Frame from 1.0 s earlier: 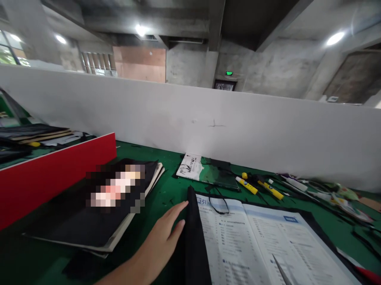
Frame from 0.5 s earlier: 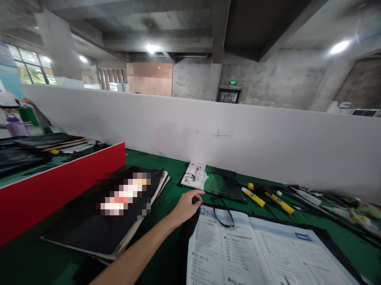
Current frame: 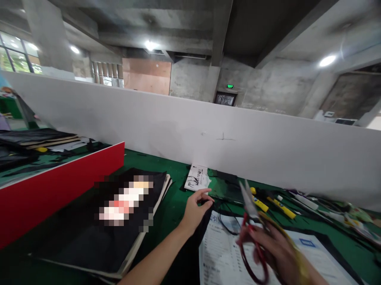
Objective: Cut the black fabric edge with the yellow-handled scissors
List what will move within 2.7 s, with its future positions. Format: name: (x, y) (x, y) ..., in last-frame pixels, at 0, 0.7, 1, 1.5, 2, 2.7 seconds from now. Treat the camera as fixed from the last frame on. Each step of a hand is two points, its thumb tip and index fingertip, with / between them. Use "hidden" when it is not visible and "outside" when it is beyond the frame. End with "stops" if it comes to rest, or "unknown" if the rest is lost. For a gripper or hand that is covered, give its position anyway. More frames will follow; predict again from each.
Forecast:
yellow-handled scissors: hidden (214, 203) (215, 204) (224, 200) (224, 202) (226, 207)
black fabric book cover: (195, 245) (197, 242) (196, 246) (218, 243) (217, 241) (222, 248)
left hand: (212, 202)/(212, 191) (210, 197)/(208, 190) (209, 197)/(207, 190) (214, 203)/(207, 190) (217, 208)/(213, 192) (220, 220)/(214, 197)

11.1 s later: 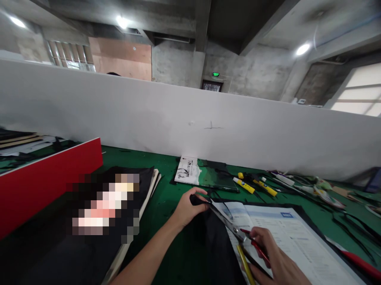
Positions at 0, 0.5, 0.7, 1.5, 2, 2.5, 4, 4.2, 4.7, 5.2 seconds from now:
yellow-handled scissors: (244, 240) (241, 234) (241, 234) (243, 238) (249, 244) (249, 237) (240, 223) (241, 222) (242, 223) (244, 229)
black fabric book cover: (218, 245) (217, 246) (217, 246) (218, 245) (218, 246) (216, 245) (213, 241) (213, 242) (210, 242) (207, 241)
left hand: (208, 207)/(207, 195) (209, 208)/(207, 195) (209, 208)/(207, 194) (210, 205)/(206, 189) (210, 209)/(208, 191) (209, 209)/(209, 192) (209, 209)/(208, 187) (209, 210)/(208, 188) (208, 208)/(205, 185) (206, 205)/(204, 186)
right hand: (255, 259)/(249, 237) (255, 249)/(249, 234) (254, 249)/(250, 234) (254, 253)/(252, 244) (261, 255)/(256, 247) (257, 254)/(255, 234) (248, 236)/(246, 225) (248, 235)/(246, 224) (249, 232)/(248, 224) (248, 240)/(248, 223)

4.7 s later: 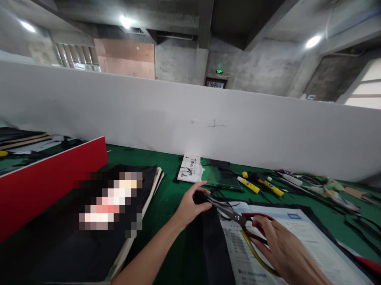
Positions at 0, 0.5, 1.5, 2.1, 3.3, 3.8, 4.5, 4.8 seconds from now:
yellow-handled scissors: (246, 223) (248, 229) (248, 231) (246, 233) (241, 228) (247, 224) (239, 224) (237, 224)
right hand: (253, 233)/(252, 224) (253, 241)/(253, 224) (252, 242)/(252, 230) (250, 244)/(250, 230) (250, 241)/(248, 230) (255, 235)/(257, 228) (246, 238)/(243, 219) (245, 236)/(242, 219)

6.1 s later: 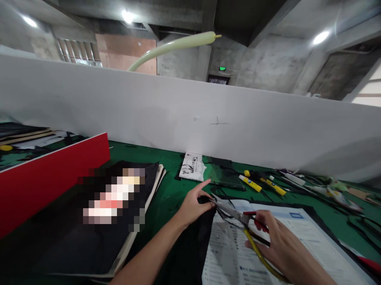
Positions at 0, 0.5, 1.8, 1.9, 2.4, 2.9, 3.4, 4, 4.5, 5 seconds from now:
yellow-handled scissors: (248, 222) (251, 222) (240, 219) (239, 219) (239, 219) (238, 216) (237, 215) (245, 210) (276, 212) (270, 212)
black fabric book cover: (202, 239) (201, 239) (200, 241) (200, 241) (200, 242) (199, 241) (198, 242) (200, 242) (185, 255) (185, 255)
left hand: (214, 207)/(211, 180) (214, 206)/(211, 180) (212, 207)/(211, 181) (213, 207)/(211, 180) (213, 208)/(211, 180) (212, 208)/(210, 180) (213, 209)/(210, 180) (215, 206)/(206, 178) (189, 174)/(193, 168) (219, 217)/(213, 198)
right hand: (250, 237)/(256, 222) (255, 238)/(259, 219) (246, 228)/(246, 216) (246, 228)/(245, 215) (244, 226)/(245, 221) (237, 233)/(241, 211) (239, 225)/(240, 210) (243, 218)/(249, 211) (271, 216)/(277, 208) (264, 209)/(267, 200)

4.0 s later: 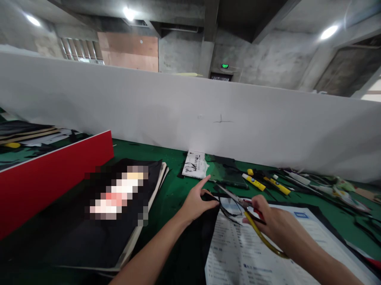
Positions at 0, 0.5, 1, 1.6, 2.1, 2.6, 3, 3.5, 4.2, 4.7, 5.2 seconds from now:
yellow-handled scissors: (248, 208) (279, 210) (272, 209) (246, 210) (227, 210) (242, 188) (240, 205) (237, 177) (240, 179) (244, 179) (244, 179)
black fabric book cover: (204, 239) (189, 252) stops
left hand: (218, 204)/(209, 175) (192, 171)/(196, 166) (222, 214)/(216, 196) (189, 207)/(190, 197) (185, 207)/(189, 186) (182, 204)/(187, 191) (184, 207)/(192, 198) (184, 207)/(190, 196) (206, 229)/(201, 199) (205, 221)/(202, 199) (234, 258)/(235, 230)
right hand: (246, 216)/(253, 209) (274, 214)/(281, 207) (268, 207)/(270, 198) unknown

